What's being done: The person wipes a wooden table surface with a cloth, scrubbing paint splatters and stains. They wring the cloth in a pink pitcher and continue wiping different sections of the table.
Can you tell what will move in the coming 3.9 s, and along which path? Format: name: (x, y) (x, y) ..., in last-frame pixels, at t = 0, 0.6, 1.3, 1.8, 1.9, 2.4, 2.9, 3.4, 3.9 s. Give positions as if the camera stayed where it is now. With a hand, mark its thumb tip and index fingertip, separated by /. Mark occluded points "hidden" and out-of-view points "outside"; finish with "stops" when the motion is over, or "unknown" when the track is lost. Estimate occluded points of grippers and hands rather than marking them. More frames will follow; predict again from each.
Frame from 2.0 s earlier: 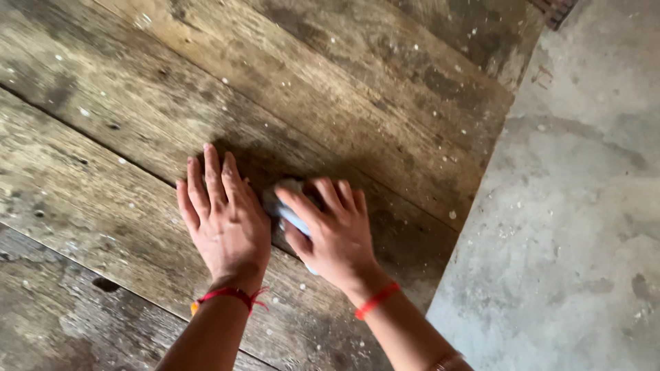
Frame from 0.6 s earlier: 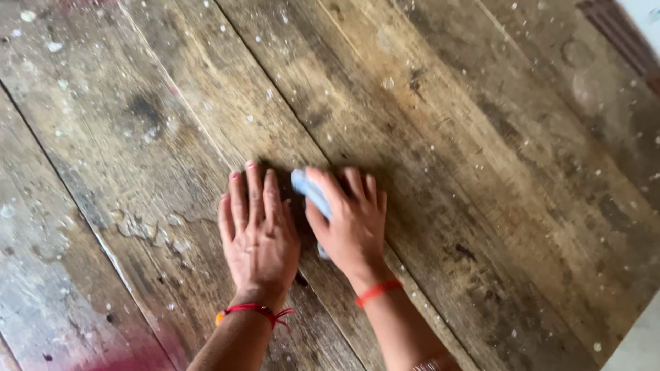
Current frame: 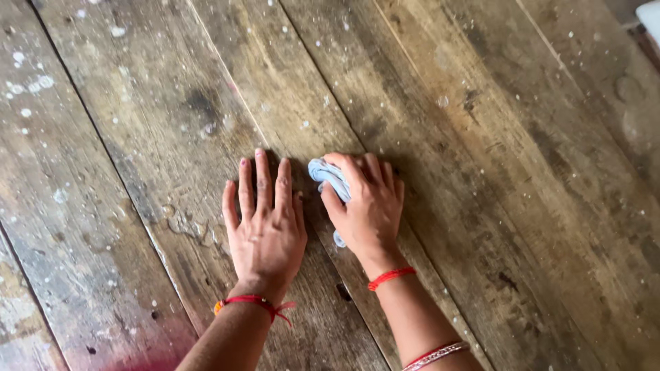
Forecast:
light blue cloth rag: (332, 185) (338, 183) (317, 142) (136, 205) (108, 249) (87, 300) (245, 253) (428, 244) (450, 214)
pink plastic pitcher: hidden hidden hidden outside outside outside outside outside (640, 275)
left hand: (295, 195)/(281, 159) (240, 164)/(219, 130) (216, 135)/(204, 101) (119, 151)/(140, 159) (101, 180)/(118, 182) (34, 302)/(51, 285) (146, 295)/(143, 284) (376, 239)/(363, 234) (442, 221)/(424, 216)
right hand: (329, 187)/(331, 159) (353, 147)/(338, 137) (319, 125)/(322, 104) (151, 149)/(132, 139) (110, 191)/(110, 173) (89, 322)/(89, 292) (215, 311)/(225, 301) (446, 266)/(439, 223) (438, 220)/(424, 214)

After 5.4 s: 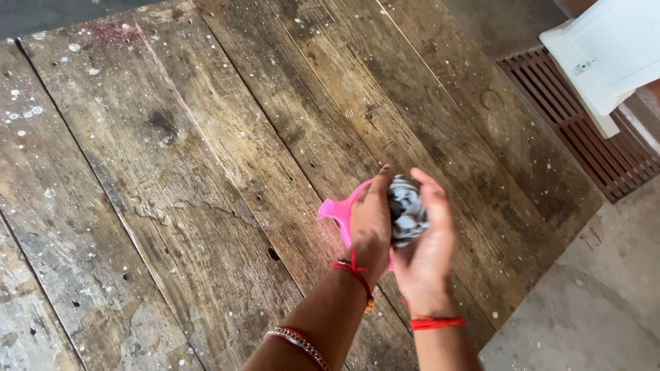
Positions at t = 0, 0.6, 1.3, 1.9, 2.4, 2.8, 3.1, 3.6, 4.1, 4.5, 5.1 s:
light blue cloth rag: (406, 210) (407, 213) (399, 209) (429, 215) (307, 198) (234, 166) (180, 203) (168, 171) (223, 167) (226, 162) (193, 96)
left hand: (387, 173)/(392, 182) (396, 188)/(384, 200) (381, 194)/(382, 207) (399, 184)/(397, 201) (289, 138)/(287, 140) (205, 201)/(195, 202) (158, 164)/(179, 167) (134, 125)/(148, 124) (196, 195)/(213, 170) (111, 149)/(97, 128) (111, 111)/(108, 93)
right hand: (433, 194)/(416, 183) (420, 194)/(402, 193) (415, 186)/(402, 197) (452, 185)/(424, 195) (313, 193)/(313, 182) (273, 144)/(281, 148) (288, 97)/(291, 110) (227, 148)/(225, 131) (270, 178)/(278, 157) (186, 161)/(238, 140) (178, 112)/(186, 81)

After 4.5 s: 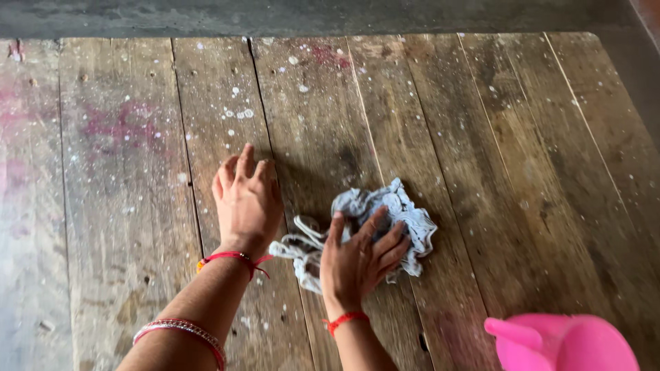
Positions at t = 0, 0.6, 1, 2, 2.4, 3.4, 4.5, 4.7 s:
light blue cloth rag: (373, 227) (360, 153) (364, 124) (330, 110) (337, 66) (342, 54) (300, 102) (296, 73)
left hand: (275, 184)/(267, 161) (276, 142)/(275, 122) (283, 139)/(274, 104) (282, 114)/(267, 80) (286, 110)/(264, 75) (275, 89)/(259, 58) (269, 93)/(258, 58) (265, 92)/(257, 61)
right hand: (337, 216)/(388, 207) (340, 164)/(356, 136) (332, 136)/(344, 105) (333, 127)/(323, 100) (327, 77)/(329, 51) (327, 63)/(334, 44) (302, 111)/(298, 93) (299, 73)/(296, 50)

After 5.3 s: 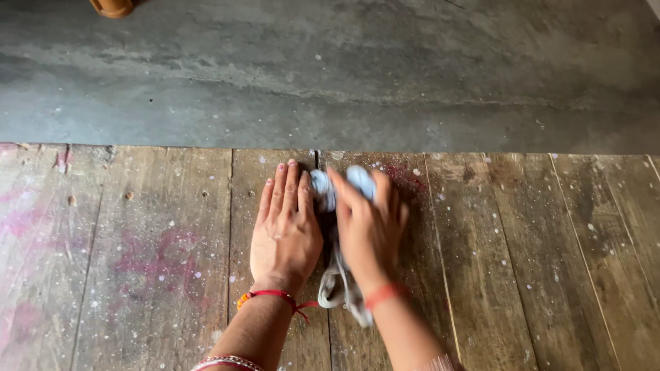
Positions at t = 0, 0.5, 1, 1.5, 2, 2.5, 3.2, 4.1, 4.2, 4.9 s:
light blue cloth rag: (338, 194) (350, 263) (340, 197) (346, 269) (360, 337) (348, 269) (361, 277) (387, 316) (387, 284) (411, 300)
left hand: (308, 206)/(302, 169) (306, 205)/(303, 168) (308, 203)/(303, 178) (313, 283)/(311, 245) (314, 285)/(310, 243) (308, 280)/(304, 239) (316, 279)/(308, 243) (330, 282)/(325, 246) (330, 283)/(324, 244) (331, 290)/(329, 252)
right hand: (337, 194)/(332, 170) (346, 263)/(346, 244) (336, 199)/(330, 179) (342, 273)/(336, 253) (361, 334)/(361, 315) (351, 272)/(349, 253) (365, 281)/(363, 264) (394, 319)/(400, 296) (395, 283)/(400, 263) (418, 298)/(426, 276)

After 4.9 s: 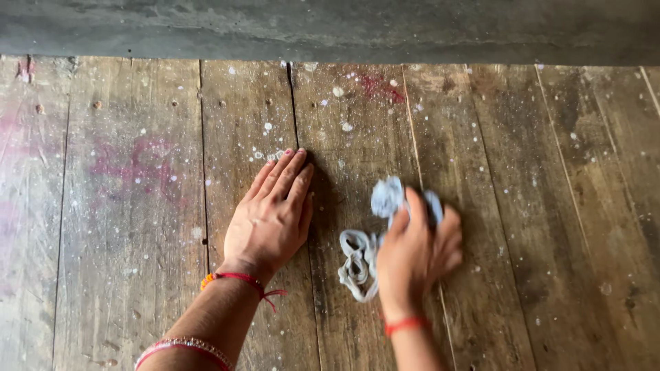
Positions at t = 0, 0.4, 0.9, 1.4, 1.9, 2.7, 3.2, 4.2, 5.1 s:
light blue cloth rag: (392, 211) (366, 255) (346, 198) (343, 277) (341, 330) (345, 362) outside (425, 350) outside
left hand: (311, 194)/(309, 159) (301, 192)/(298, 159) (305, 219)/(307, 187) (301, 262)/(305, 218) (298, 314)/(311, 275) (304, 314)/(312, 273) (305, 314)/(316, 276) (359, 335)/(377, 298) outside/(350, 343)
right hand: (400, 209)/(408, 188) (377, 257)/(375, 240) (352, 190)/(351, 174) (346, 275)/(341, 262) (338, 330)/(337, 314) (350, 359)/(353, 343) outside (435, 345)/(446, 323) outside

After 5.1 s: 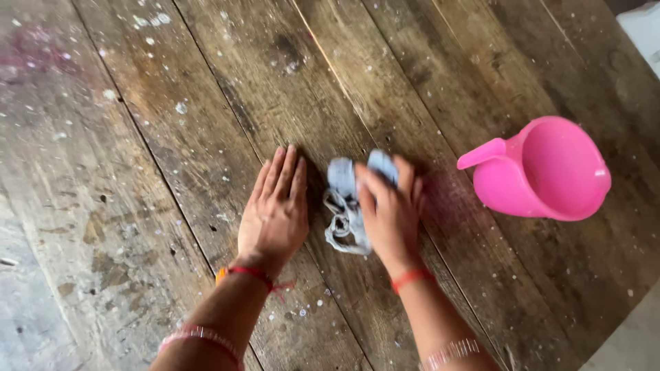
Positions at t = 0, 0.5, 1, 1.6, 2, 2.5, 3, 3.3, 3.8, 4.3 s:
light blue cloth rag: (353, 188) (316, 161) (321, 211) (341, 262) (329, 222) (369, 251) (456, 299) (426, 241) (498, 336) (510, 365)
left hand: (299, 195)/(298, 158) (288, 201)/(280, 152) (301, 220)/(296, 184) (319, 255)/(298, 209) (305, 248)/(301, 211) (337, 262)/(341, 220) (371, 277)/(369, 227) (385, 274)/(399, 237) (414, 320)/(429, 271) (416, 318)/(427, 270)
right hand: (362, 184)/(363, 166) (321, 153)/(309, 136) (328, 227)/(315, 222) (342, 264)/(335, 263) (323, 230)/(320, 225) (368, 253)/(359, 241) (462, 316)/(449, 298) (403, 246)/(417, 225) (482, 331)/(503, 321) (504, 358)/(519, 344)

